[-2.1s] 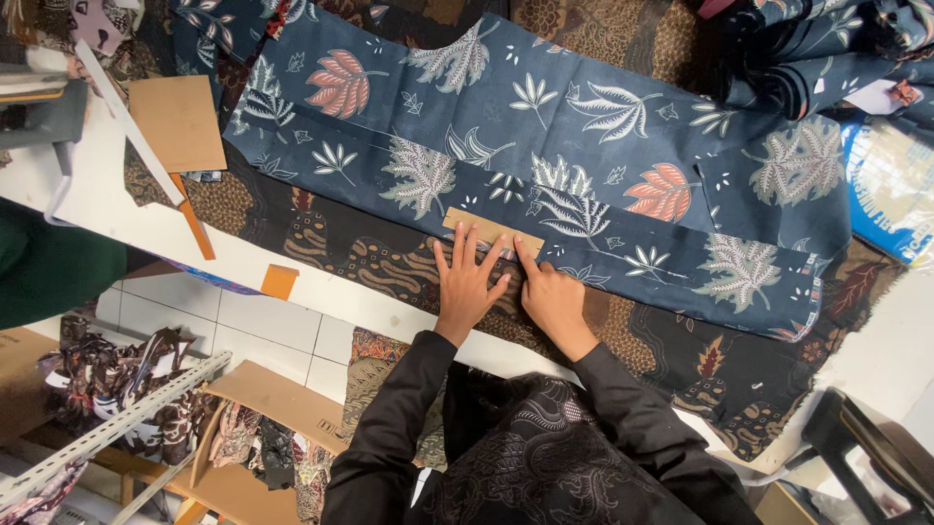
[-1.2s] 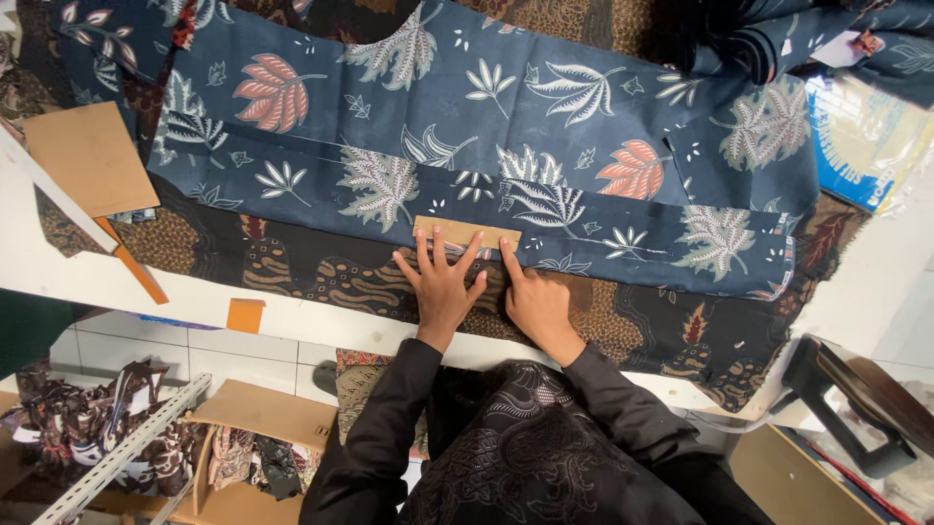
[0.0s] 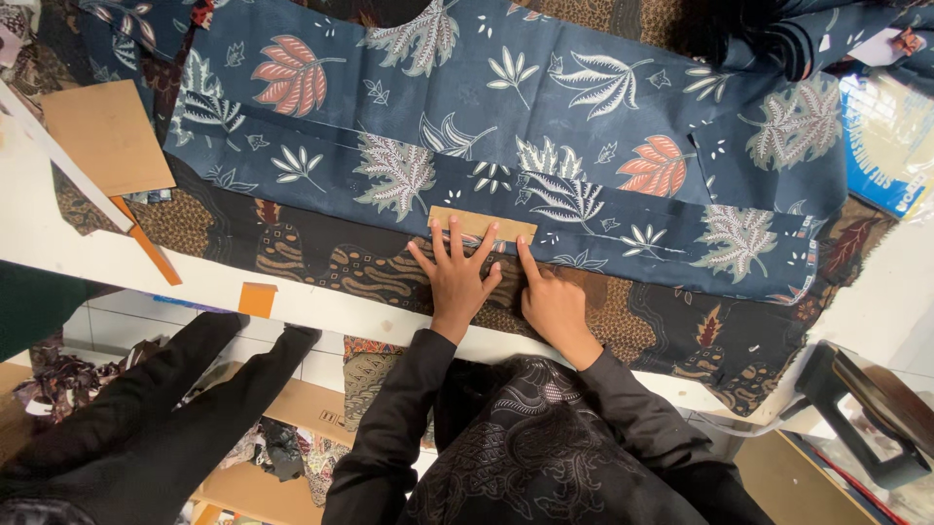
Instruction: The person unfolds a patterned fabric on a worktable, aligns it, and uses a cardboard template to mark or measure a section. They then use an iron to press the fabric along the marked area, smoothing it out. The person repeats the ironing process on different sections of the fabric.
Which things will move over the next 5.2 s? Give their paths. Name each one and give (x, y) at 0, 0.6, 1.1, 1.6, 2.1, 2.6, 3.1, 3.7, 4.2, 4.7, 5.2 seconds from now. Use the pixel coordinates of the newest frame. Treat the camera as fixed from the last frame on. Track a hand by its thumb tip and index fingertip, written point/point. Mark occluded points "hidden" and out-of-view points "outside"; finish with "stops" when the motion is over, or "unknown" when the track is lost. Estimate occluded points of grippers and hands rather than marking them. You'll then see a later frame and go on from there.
brown cardboard strip template: (482, 227) (480, 229) (477, 228) (478, 229) (484, 230) (497, 223) (483, 220) (484, 223) (479, 231) (487, 230) (376, 174)
left hand: (497, 261)/(495, 227) (498, 263)/(498, 230) (496, 263)/(502, 231) (499, 263)/(501, 234) (503, 268)/(497, 251) (509, 247)/(472, 213) (499, 259)/(498, 227) (382, 232)/(362, 200) (369, 211)/(325, 186) (374, 207)/(320, 184) (377, 208)/(324, 186)
right hand: (534, 287)/(524, 238) (540, 225)/(538, 219) (533, 226)/(533, 222) (507, 228)/(506, 217) (467, 221)/(469, 213) (438, 225)/(432, 215) (555, 251)/(551, 241) (489, 249)/(477, 228) (481, 246)/(485, 221) (500, 239)/(498, 225) (407, 195)/(380, 167)

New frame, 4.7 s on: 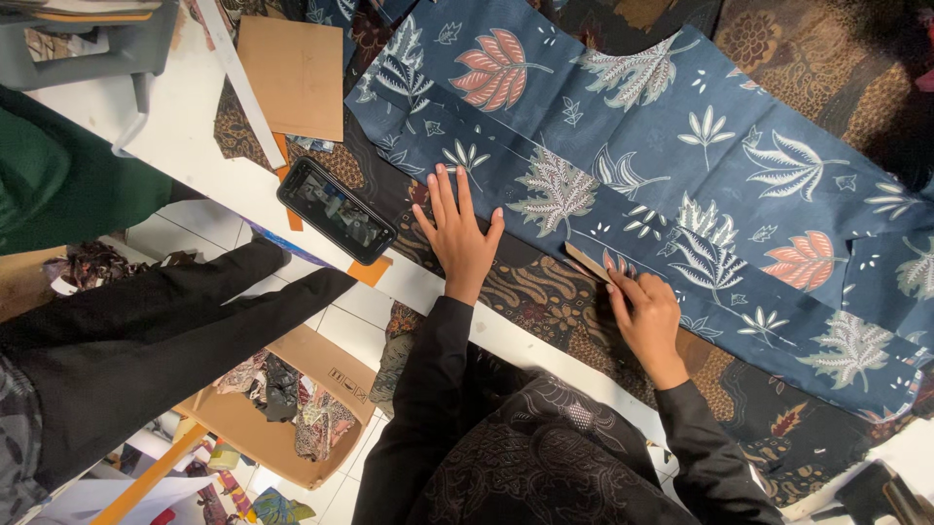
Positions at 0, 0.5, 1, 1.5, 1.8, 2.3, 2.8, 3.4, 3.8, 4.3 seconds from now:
brown cardboard strip template: (601, 271) (529, 185) (526, 197) (514, 193) (509, 196) (504, 206) (499, 195) stops
left hand: (497, 209)/(458, 169) (498, 209)/(459, 171) (497, 210)/(459, 171) (507, 219)/(475, 182) (510, 222)/(491, 182) (518, 231)/(485, 195) (521, 217)/(477, 178) stops
right hand: (610, 285)/(614, 271) (548, 214)/(540, 181) (525, 246)/(544, 206) (513, 243)/(531, 201) (517, 251)/(533, 209) (519, 264)/(537, 223) (524, 263)/(543, 220) stops

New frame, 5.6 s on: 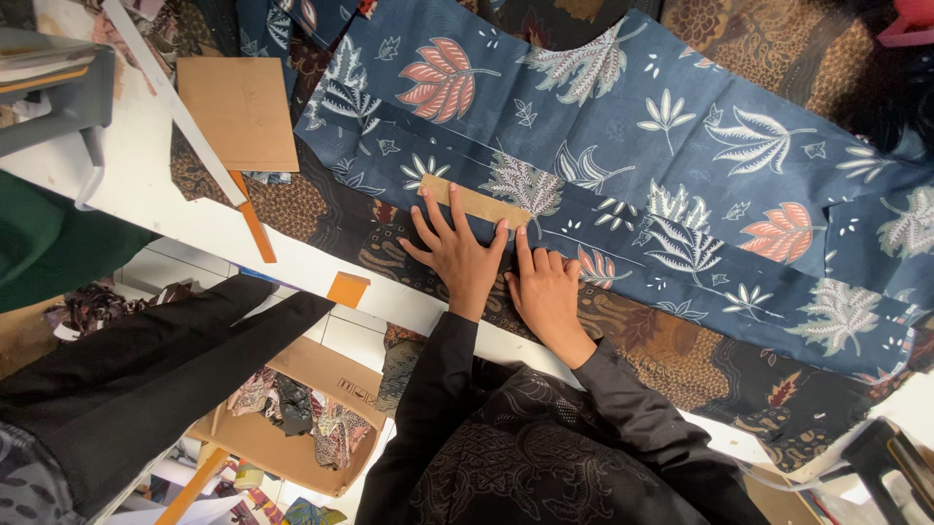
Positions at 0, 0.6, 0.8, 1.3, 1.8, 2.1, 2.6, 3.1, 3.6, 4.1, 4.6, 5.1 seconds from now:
brown cardboard strip template: (474, 203) (476, 203) (475, 203) (473, 204) (473, 204) (474, 203) (473, 205) (505, 230) (526, 258) (505, 267) (470, 212) (468, 205)
left hand: (503, 222)/(452, 186) (506, 223)/(453, 186) (506, 223)/(453, 186) (507, 222)/(452, 187) (507, 221)/(452, 187) (508, 222)/(453, 188) (507, 222)/(453, 188) (536, 249)/(488, 215) (553, 275)/(501, 233) (483, 257)/(475, 249) (445, 202)/(426, 195) (449, 193)/(415, 173)
right hand: (509, 277)/(522, 229) (510, 276)/(524, 230) (511, 277)/(524, 231) (510, 277)/(525, 230) (517, 278)/(529, 237) (586, 233)/(576, 220) (658, 243)/(648, 230) (605, 332)/(602, 324) (628, 328)/(622, 313) (545, 283)/(558, 270) (505, 265)/(517, 227) (502, 266)/(519, 224)

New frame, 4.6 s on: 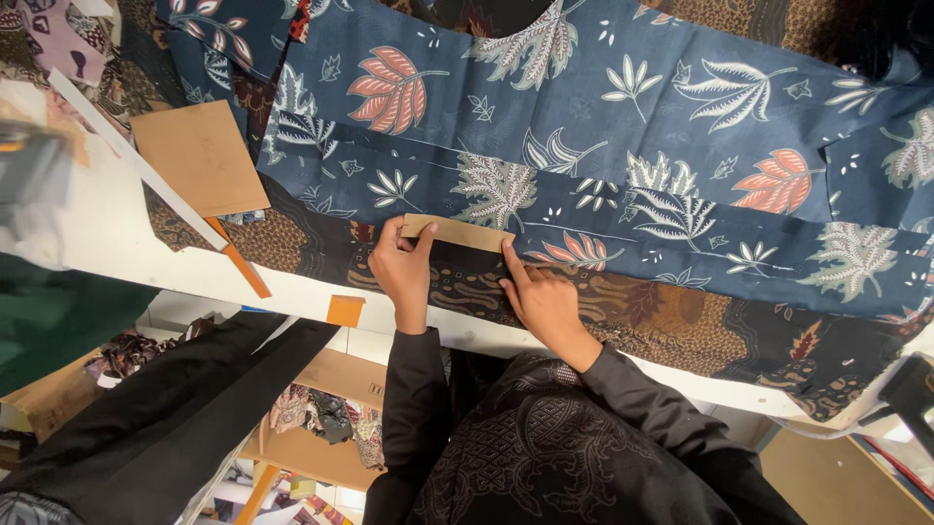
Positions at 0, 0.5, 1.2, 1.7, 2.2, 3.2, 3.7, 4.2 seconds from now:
small white tailor's chalk: hidden hidden hidden hidden hidden (592, 239) (558, 225) (547, 221)
left hand: (432, 225)/(412, 220) (434, 216)/(396, 203) (488, 237)/(433, 212) (498, 233)/(425, 215) (499, 231)/(426, 215) (509, 234)/(440, 212) stops
right hand: (502, 279)/(508, 240) (500, 279)/(510, 235) (509, 275)/(521, 229) (511, 278)/(525, 229) (513, 279)/(525, 230) (602, 234)/(595, 222) (561, 224)/(556, 220) (548, 223)/(540, 212)

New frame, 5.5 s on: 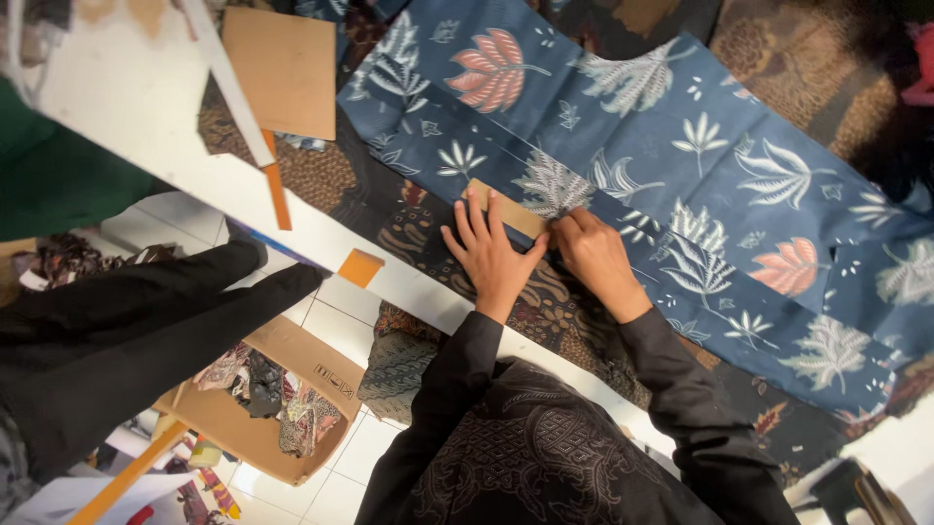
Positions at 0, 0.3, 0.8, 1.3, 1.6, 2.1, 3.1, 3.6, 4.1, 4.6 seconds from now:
brown cardboard strip template: (506, 210) (517, 214) (519, 207) (512, 206) (512, 210) (517, 209) (516, 213) (515, 215) (609, 311) (613, 351)
left hand: (543, 235)/(491, 192) (548, 234)/(495, 190) (549, 228)/(497, 185) (550, 229)/(495, 187) (556, 229)/(495, 188) (560, 234)/(498, 190) (563, 234)/(497, 194) (551, 241)/(492, 204) (613, 332)/(596, 286) (611, 336)/(610, 329)
right hand: (560, 234)/(561, 226) (585, 227)/(583, 222) (579, 227)/(580, 223) (568, 227)/(570, 223) (562, 227)/(565, 220) (555, 222)/(555, 216) (482, 181)/(488, 173) (585, 245)/(582, 240) (696, 376)/(691, 370) (751, 392)/(756, 370)

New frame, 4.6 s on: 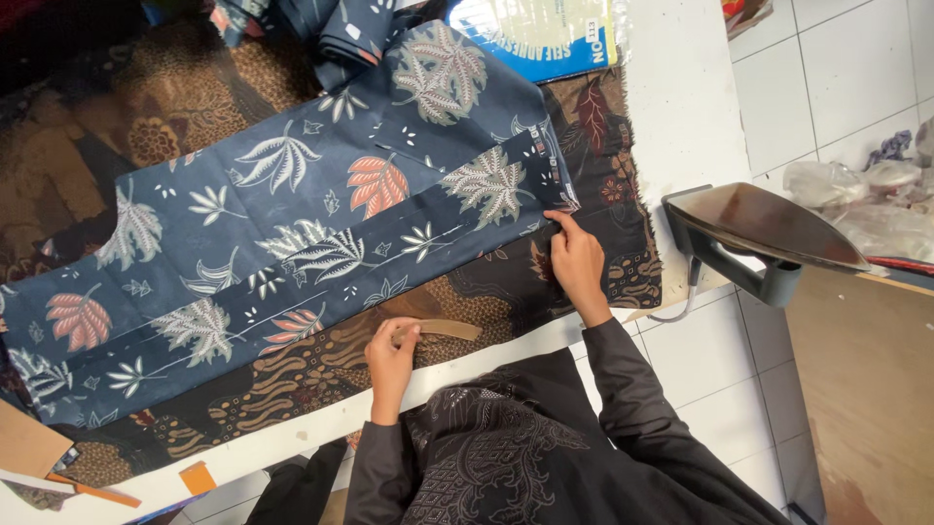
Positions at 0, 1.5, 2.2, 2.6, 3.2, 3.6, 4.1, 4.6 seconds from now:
brown cardboard strip template: (436, 328) (513, 217) (507, 214) (505, 216) (503, 214) (507, 216) (504, 218) (510, 212)
left hand: (418, 325)/(416, 319) (527, 274)/(510, 234) (528, 264)/(504, 226) (525, 252)/(506, 214) (526, 250)/(514, 211) (527, 251)/(518, 207) (531, 249)/(520, 216) (529, 245)/(522, 206)
right hand: (560, 232)/(548, 212) (534, 246)/(537, 204) (541, 249)/(539, 201) (535, 252)/(540, 201) (533, 250)/(537, 200) (548, 229)/(548, 200) (500, 186)/(505, 182) (542, 149)/(540, 143)

